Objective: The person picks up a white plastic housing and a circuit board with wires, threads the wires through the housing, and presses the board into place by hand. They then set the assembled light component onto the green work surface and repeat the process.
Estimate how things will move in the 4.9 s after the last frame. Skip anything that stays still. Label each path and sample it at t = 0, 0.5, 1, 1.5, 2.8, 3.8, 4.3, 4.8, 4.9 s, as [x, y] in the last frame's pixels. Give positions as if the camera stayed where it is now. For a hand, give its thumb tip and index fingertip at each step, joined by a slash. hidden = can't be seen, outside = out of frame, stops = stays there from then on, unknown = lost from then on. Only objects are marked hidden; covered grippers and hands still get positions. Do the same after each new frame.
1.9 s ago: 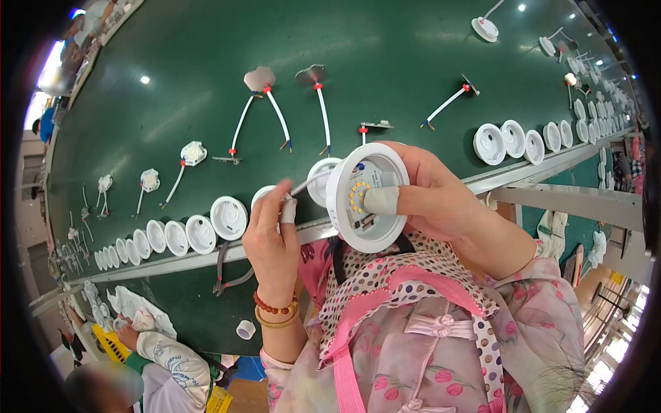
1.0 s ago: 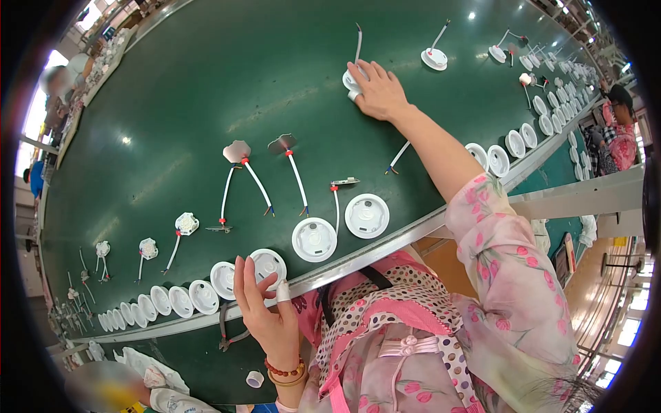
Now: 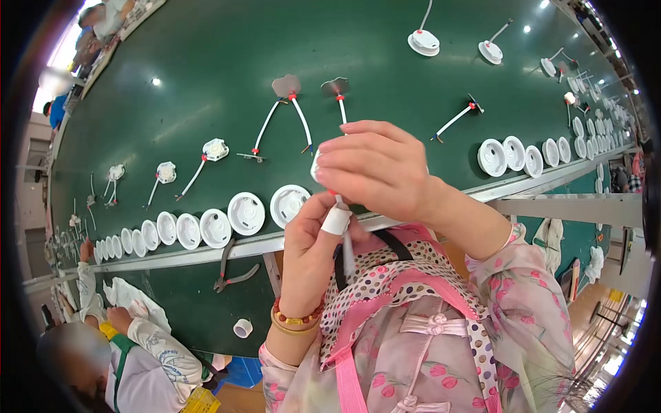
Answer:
LED circuit board with white cable: [318, 167] [412, 187] [443, 164] [486, 137] [453, 279] [349, 219] [332, 237] [324, 243] [319, 245]
round white plastic housing: [358, 175] [358, 175] [358, 175] [360, 171] [289, 218] [312, 225] [314, 230] [310, 237] [311, 237]
left hand: [338, 210]/[354, 200] [349, 243]/[371, 242] [350, 265]/[349, 244] [355, 192]/[347, 148] [330, 227]/[263, 191] [339, 241]/[295, 194] [349, 252]/[304, 197] [341, 259]/[299, 205] [340, 258]/[299, 206]
right hand: [339, 175]/[332, 166] [368, 236]/[362, 223] [408, 209]/[399, 199] [451, 147]/[443, 132] [367, 272]/[364, 262] [350, 236]/[333, 187] [339, 249]/[328, 213] [339, 254]/[324, 220] [330, 255]/[319, 220]

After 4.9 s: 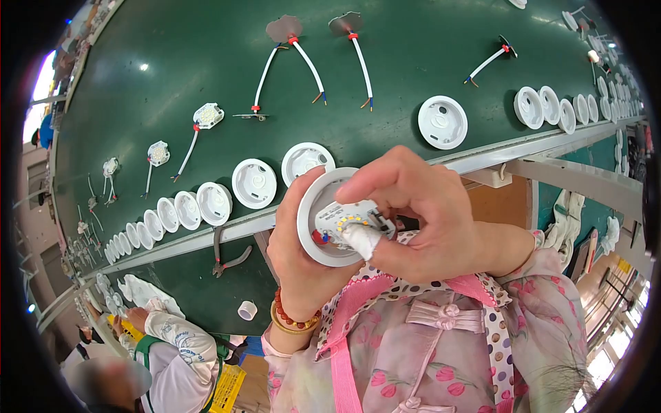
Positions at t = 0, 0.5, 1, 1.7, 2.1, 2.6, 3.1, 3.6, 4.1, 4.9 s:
LED circuit board with white cable: [349, 222] [354, 207] [362, 216] hidden hidden hidden [274, 226] [258, 241] [263, 235] [247, 238]
round white plastic housing: [340, 217] [349, 221] [341, 223] [324, 238] [321, 245] [331, 202] [234, 245] [210, 261] [227, 252] [212, 257]
left hand: [375, 232]/[316, 170] [373, 234]/[325, 174] [368, 245]/[301, 170] [332, 256]/[323, 233] [327, 282]/[344, 252] [280, 234]/[270, 198] [301, 280]/[247, 185] [264, 261]/[220, 202] [268, 243]/[209, 212] [236, 240]/[206, 200]
right hand: [364, 234]/[348, 188] [373, 257]/[313, 199] [373, 252]/[322, 180] [363, 266]/[334, 196] [359, 272]/[333, 201] [349, 228]/[336, 158] [302, 299]/[265, 207] [308, 284]/[284, 257] [280, 229]/[265, 196] [260, 228]/[232, 202]

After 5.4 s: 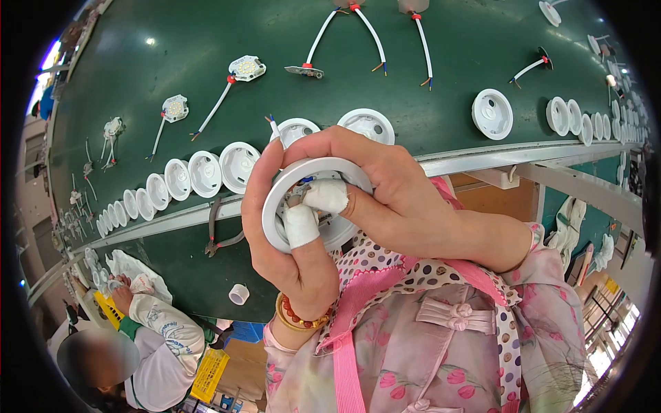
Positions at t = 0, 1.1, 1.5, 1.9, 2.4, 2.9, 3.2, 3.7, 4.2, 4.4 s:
LED circuit board with white cable: [310, 198] [308, 190] [297, 196] [288, 192] [270, 206] [263, 213] [273, 203] [275, 214] [267, 220] [263, 229]
round white plastic housing: [316, 205] [309, 195] [299, 202] [290, 199] [277, 213] [271, 218] [279, 204] [275, 220] [269, 224] [271, 230]
left hand: [294, 208]/[253, 154] [352, 228]/[270, 149] [277, 216]/[263, 156] [281, 214]/[245, 163] [258, 221]/[218, 179] [255, 224]/[212, 183] [291, 214]/[230, 169] [321, 245]/[232, 185] [312, 251]/[226, 188] [313, 254]/[226, 196]
right hand: [322, 188]/[286, 154] [300, 196]/[283, 153] [317, 196]/[285, 167] [308, 196]/[276, 157] [283, 208]/[260, 165] [268, 208]/[250, 173] [270, 199]/[260, 173] [282, 221]/[253, 189] [271, 220]/[240, 190] [258, 225]/[238, 198]

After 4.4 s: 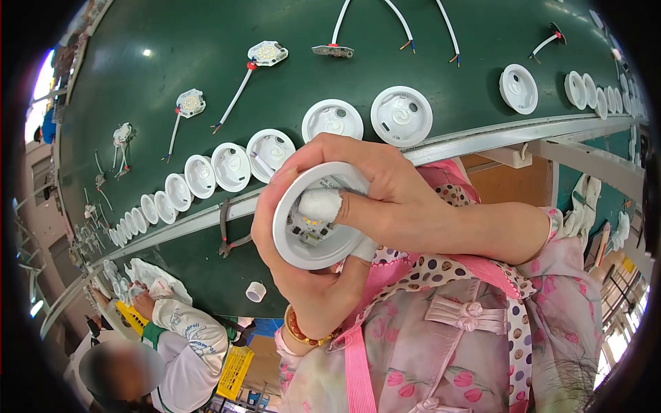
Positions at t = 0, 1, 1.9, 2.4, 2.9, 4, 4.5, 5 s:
LED circuit board with white cable: [315, 214] [307, 202] outside hidden hidden hidden hidden hidden
round white plastic housing: [321, 215] [312, 202] outside outside stops
LED circuit board with white cable: [333, 51] [333, 51] [333, 51] [333, 51] [329, 49] [412, 95] outside [456, 39]
left hand: [365, 237]/[272, 180] [359, 231]/[267, 161] [306, 220]/[200, 166] [290, 213]/[204, 167] [297, 228]/[213, 170] [321, 278]/[356, 278] [307, 169]/[293, 97] [364, 147]/[318, 75]
right hand: [311, 209]/[285, 182] [307, 212]/[305, 180] outside outside [341, 32]/[332, 31] [426, 152]/[384, 160] [529, 19]/[480, 1] [419, 65]/[395, 36]

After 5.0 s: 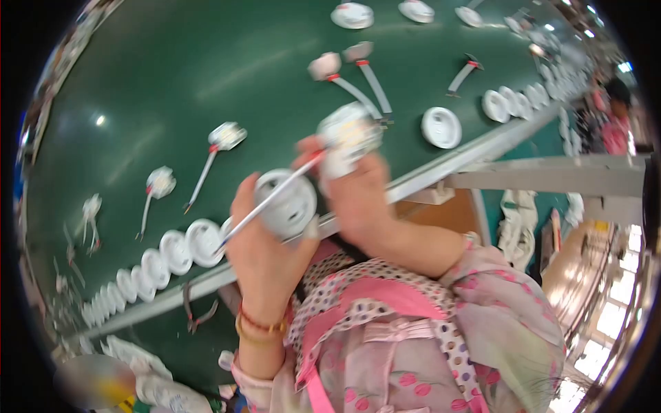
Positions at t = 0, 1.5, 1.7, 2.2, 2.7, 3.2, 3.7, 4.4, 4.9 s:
LED circuit board with white cable: [349, 136] [321, 285] [256, 269] [211, 255] [232, 274] [283, 271] hidden hidden [231, 257]
round white plastic housing: [284, 203] [213, 262] [229, 265] [239, 272] [231, 270] [269, 276] [254, 290] [254, 306] [223, 253]
left hand: [302, 221]/[260, 173] [245, 259]/[172, 280] [256, 264]/[182, 270] [274, 265]/[190, 268] [268, 274]/[189, 271] [243, 303]/[226, 276] [231, 324]/[242, 305] [237, 337]/[243, 326] [244, 300]/[176, 260]
right hand: [328, 160]/[310, 139] [261, 314]/[232, 292] [234, 292]/[212, 261] [245, 263]/[208, 211] [277, 286]/[221, 256] [291, 309]/[226, 257] [286, 318]/[231, 267] [289, 332]/[229, 291] [234, 287]/[204, 216]

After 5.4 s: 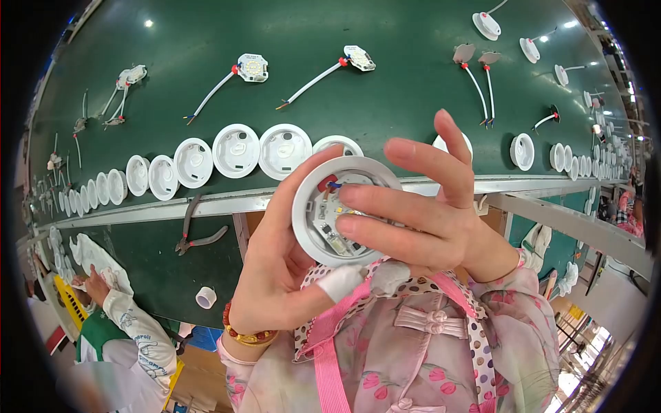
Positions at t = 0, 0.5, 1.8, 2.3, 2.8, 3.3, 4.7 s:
LED circuit board with white cable: [344, 215] [340, 214] [305, 219] [285, 207] [303, 216] [287, 201] [270, 199]
round white plastic housing: [347, 212] [341, 214] [306, 220] [283, 211] [306, 219] [289, 201] [272, 204]
left hand: [360, 268]/[329, 150] [320, 220]/[310, 156] [279, 219]/[278, 174] [257, 206]/[246, 164] [279, 218]/[273, 173] [273, 197]/[253, 149] [248, 218]/[241, 155]
right hand: [371, 230]/[346, 220] [354, 204]/[340, 156] [334, 211]/[315, 189] [327, 211]/[314, 172] [321, 207]/[290, 162] [299, 184]/[279, 149] [288, 204]/[246, 162]

